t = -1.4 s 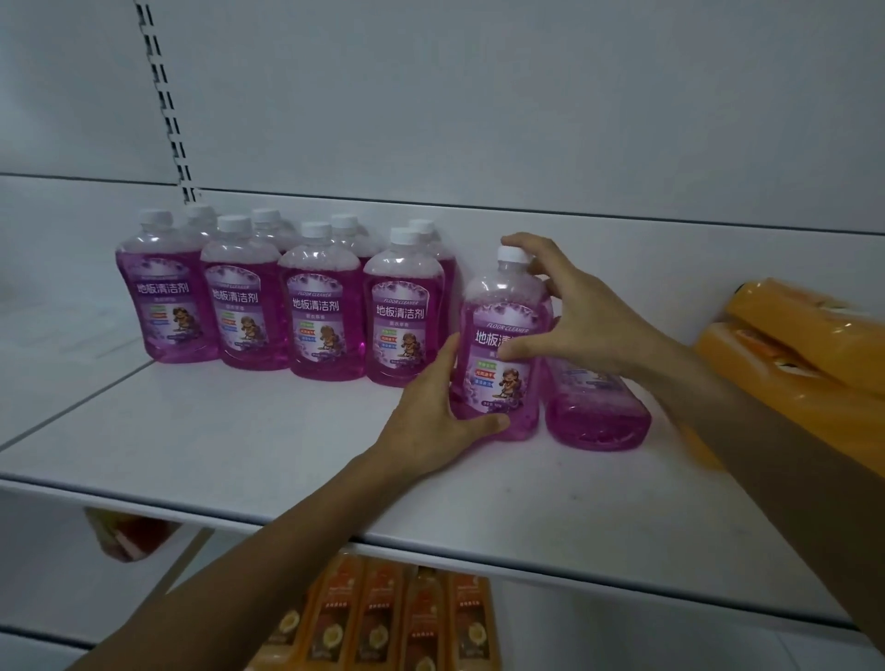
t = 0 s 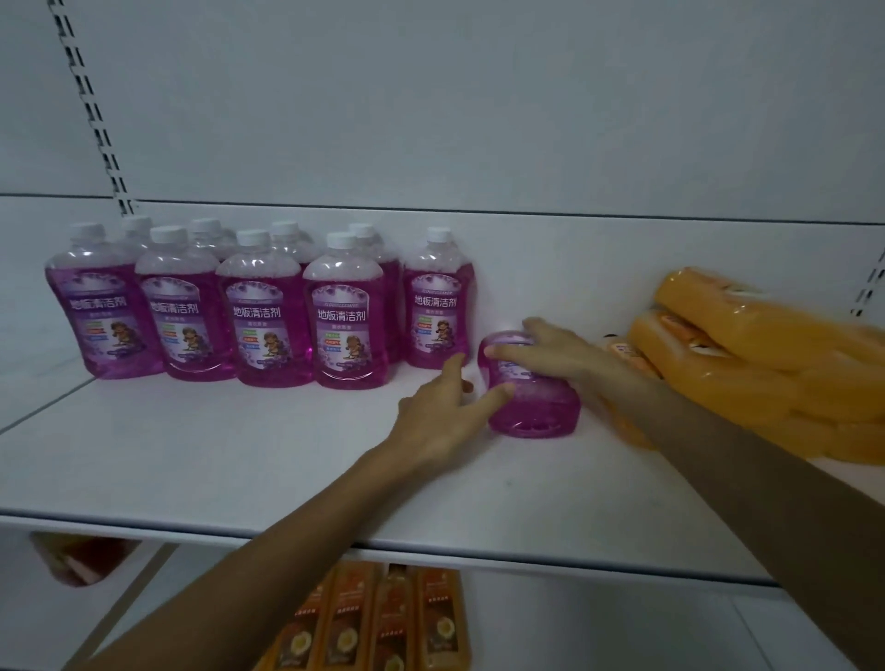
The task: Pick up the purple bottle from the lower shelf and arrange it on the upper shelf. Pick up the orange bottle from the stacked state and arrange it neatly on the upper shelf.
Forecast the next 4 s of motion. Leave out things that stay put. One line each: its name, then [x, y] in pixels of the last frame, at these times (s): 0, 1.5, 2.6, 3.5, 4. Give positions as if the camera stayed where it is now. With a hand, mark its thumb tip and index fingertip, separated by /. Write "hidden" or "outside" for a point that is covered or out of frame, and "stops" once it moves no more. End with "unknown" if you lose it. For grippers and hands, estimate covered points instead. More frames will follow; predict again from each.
purple floor cleaner bottle: [528, 387] [430, 333] [427, 326] stops
left hand: [520, 381]/[477, 355] [443, 433]/[393, 414] [742, 425]/[712, 367] outside outside
right hand: [488, 343]/[519, 324] [425, 343]/[444, 268] [761, 265]/[772, 195] outside outside

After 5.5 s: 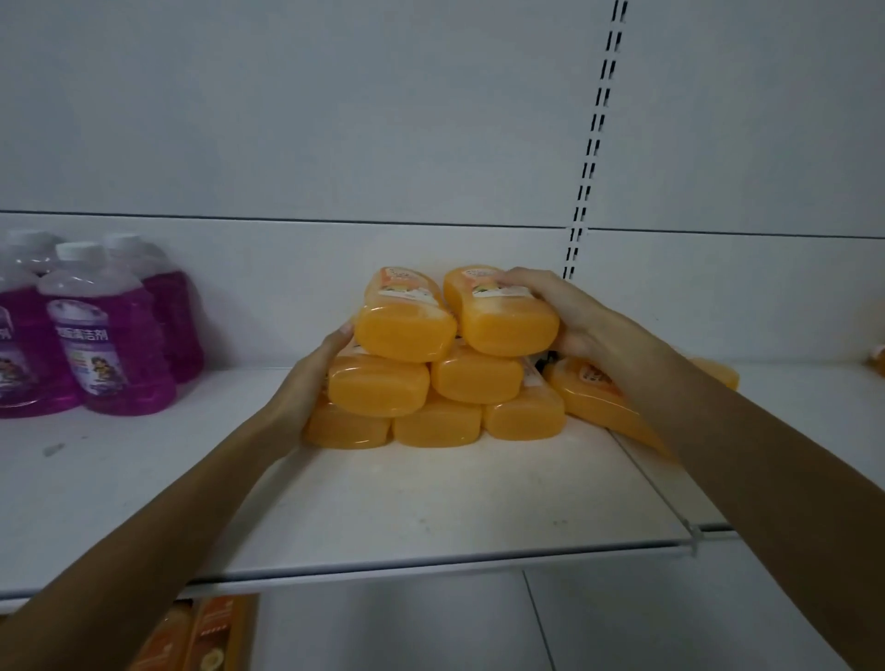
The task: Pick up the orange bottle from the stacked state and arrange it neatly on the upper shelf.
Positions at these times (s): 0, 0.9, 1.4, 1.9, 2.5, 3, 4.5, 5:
orange bottle with black cap: [501, 311] [647, 302] [560, 202] [397, 348] [385, 311] [386, 291] stops
orange bottle with black cap: [405, 315] [578, 310] [581, 315] [581, 315] [581, 315] [581, 315] [408, 363] [384, 329]
orange bottle with black cap: [378, 380] [577, 373] [571, 363] stops
orange bottle with black cap: [346, 421] [522, 413] [523, 404] stops
orange bottle with black cap: [477, 374] [678, 367] [651, 361] stops
orange bottle with black cap: [436, 421] [639, 412] [623, 414] stops
orange bottle with black cap: [524, 408] [714, 405] [700, 413] stops
left hand: [354, 318]/[376, 328] [570, 309]/[545, 322] [607, 217]/[544, 199] [407, 372]/[382, 337] [371, 417]/[351, 406] [489, 340]/[470, 317] [424, 400]/[386, 341] [385, 429]/[347, 425]
right hand: [492, 278]/[481, 295] [662, 271]/[632, 281] [583, 204]/[583, 178] [390, 327]/[388, 241] [375, 300]/[373, 231] [502, 244]/[519, 207] [403, 346]/[413, 246] [379, 321]/[377, 238]

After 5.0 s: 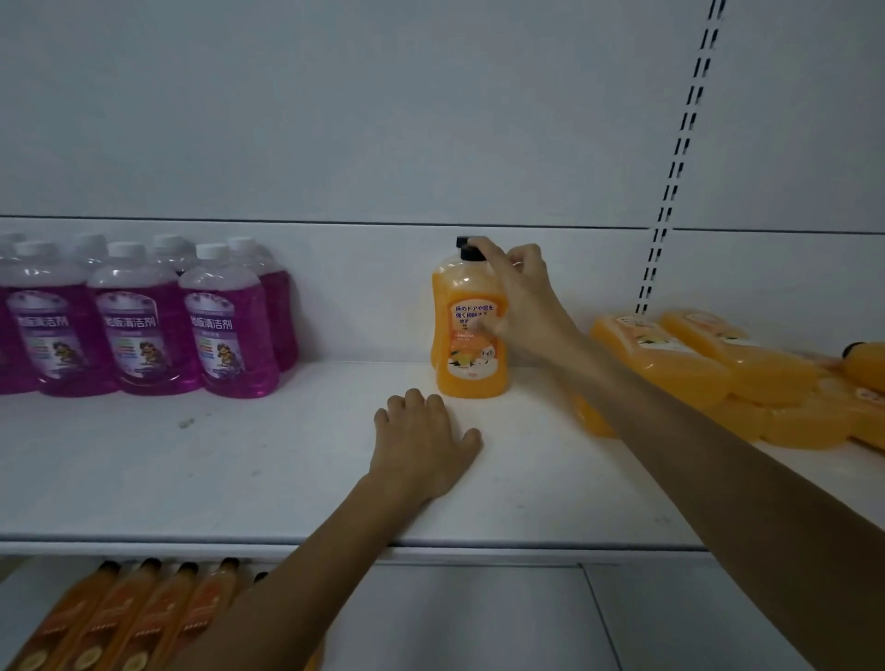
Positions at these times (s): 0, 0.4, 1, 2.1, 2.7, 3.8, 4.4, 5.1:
orange bottle with black cap: [661, 360] [661, 360] [661, 360] [628, 347] [555, 308] [532, 280] stops
orange bottle with black cap: [595, 411] [595, 411] [595, 411] [595, 411] [595, 411] [595, 411] [616, 403] [573, 352]
left hand: [473, 421]/[433, 416] [475, 421]/[436, 416] [531, 401]/[518, 371] [652, 342]/[621, 338] [569, 339]/[531, 304] [567, 408]/[553, 400] [650, 406]/[587, 398] [576, 413]/[546, 351]
right hand: [468, 317]/[470, 238] [463, 317]/[466, 239] [520, 283]/[534, 222] [593, 285]/[585, 251] [572, 285]/[578, 211] [546, 310]/[581, 241] [562, 337]/[577, 341] [567, 354]/[582, 251]

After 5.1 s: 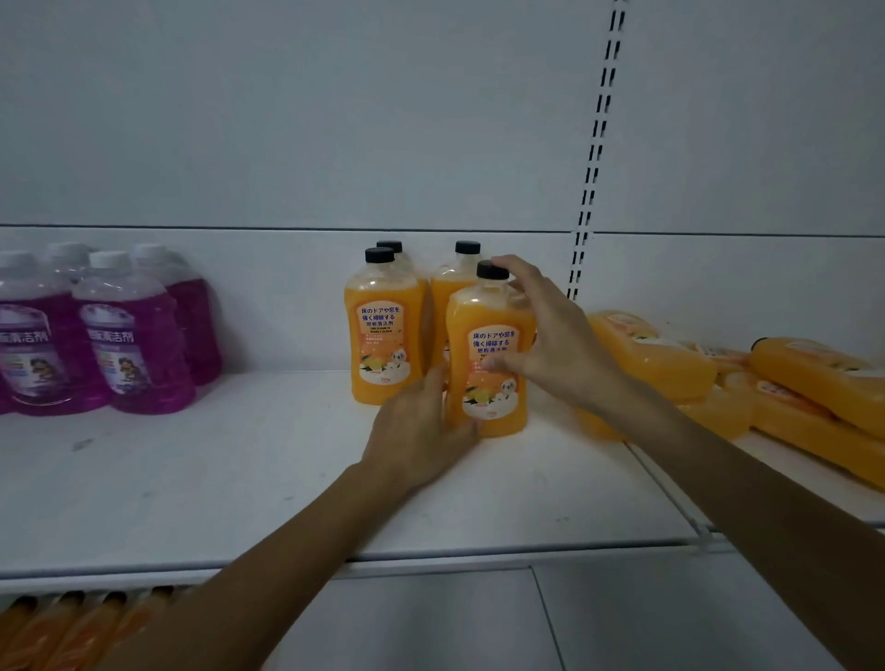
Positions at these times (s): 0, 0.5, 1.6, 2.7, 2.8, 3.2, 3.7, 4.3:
orange bottle with black cap: [488, 356] [462, 332] stops
orange bottle with black cap: [653, 356] [653, 356] [646, 357] [579, 312] [566, 330] [544, 327] [532, 316] [532, 282]
left hand: [491, 416]/[465, 355] [476, 430]/[446, 418] [638, 335]/[601, 338] [587, 336]/[544, 308] [573, 358]/[533, 327] [564, 429]/[535, 415] [565, 428]/[535, 411] [572, 414]/[549, 412]
right hand: [478, 358]/[487, 256] [449, 337]/[465, 247] [602, 314]/[615, 335] [575, 283]/[574, 218] [565, 306]/[566, 238] [540, 313]/[543, 248] [531, 301]/[538, 242] [551, 311]/[575, 243]

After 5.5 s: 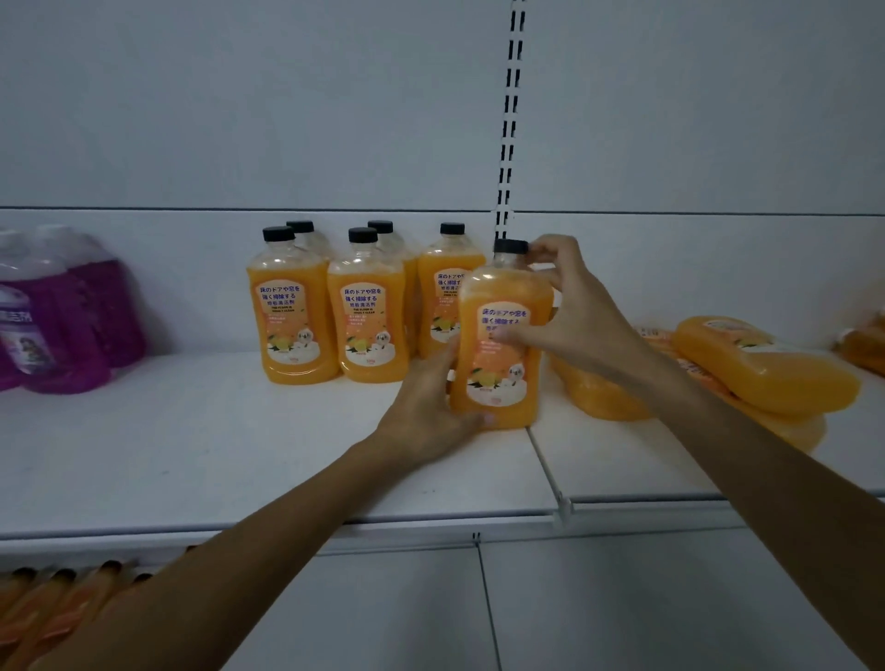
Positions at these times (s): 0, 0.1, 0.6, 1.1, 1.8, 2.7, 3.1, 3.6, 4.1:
orange bottle with black cap: [501, 342] [481, 339] [445, 311] stops
orange bottle with black cap: [602, 389] [602, 389] [602, 389] [602, 389] [637, 373] [583, 318] [547, 300] [539, 287] [533, 293]
left hand: [504, 411]/[483, 329] [491, 410]/[461, 337] [455, 411]/[425, 402] [477, 404]/[470, 383] [616, 349]/[574, 353] [535, 390]/[518, 355] [516, 403]/[500, 381] [519, 402]/[505, 378] [519, 403]/[500, 370]
right hand: [489, 328]/[521, 245] [471, 337]/[490, 231] [433, 305]/[445, 225] [472, 291]/[500, 212] [549, 344]/[578, 348] [546, 323]/[547, 236] [528, 303]/[535, 229] [522, 283]/[537, 218] [524, 289]/[540, 213]

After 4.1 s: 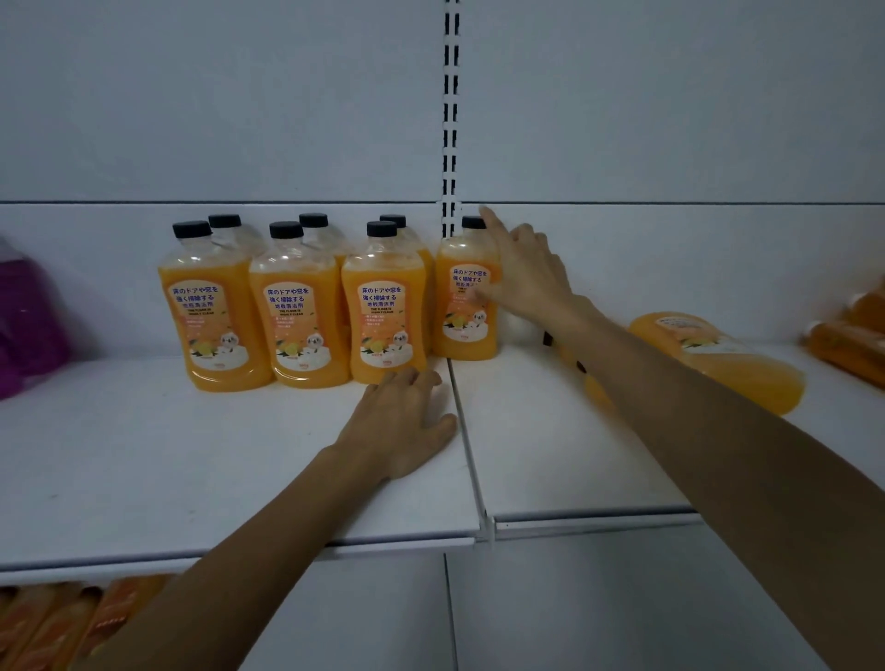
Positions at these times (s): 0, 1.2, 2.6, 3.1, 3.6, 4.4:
orange bottle with black cap: [719, 360] [670, 351] [474, 310] stops
orange bottle with black cap: [467, 292] [472, 264] stops
orange bottle with black cap: [567, 349] [567, 349] [567, 349] [567, 349] [567, 349] [684, 350]
left hand: [458, 410]/[442, 373] [695, 367]/[652, 353] [468, 423]/[437, 399] [468, 424]/[439, 402] [512, 390]/[485, 378] [690, 361]/[646, 353]
right hand: [471, 286]/[487, 204] [641, 296]/[662, 279] [460, 318]/[486, 218] [451, 314]/[483, 216] [488, 295]/[508, 212] [643, 358]/[653, 333]

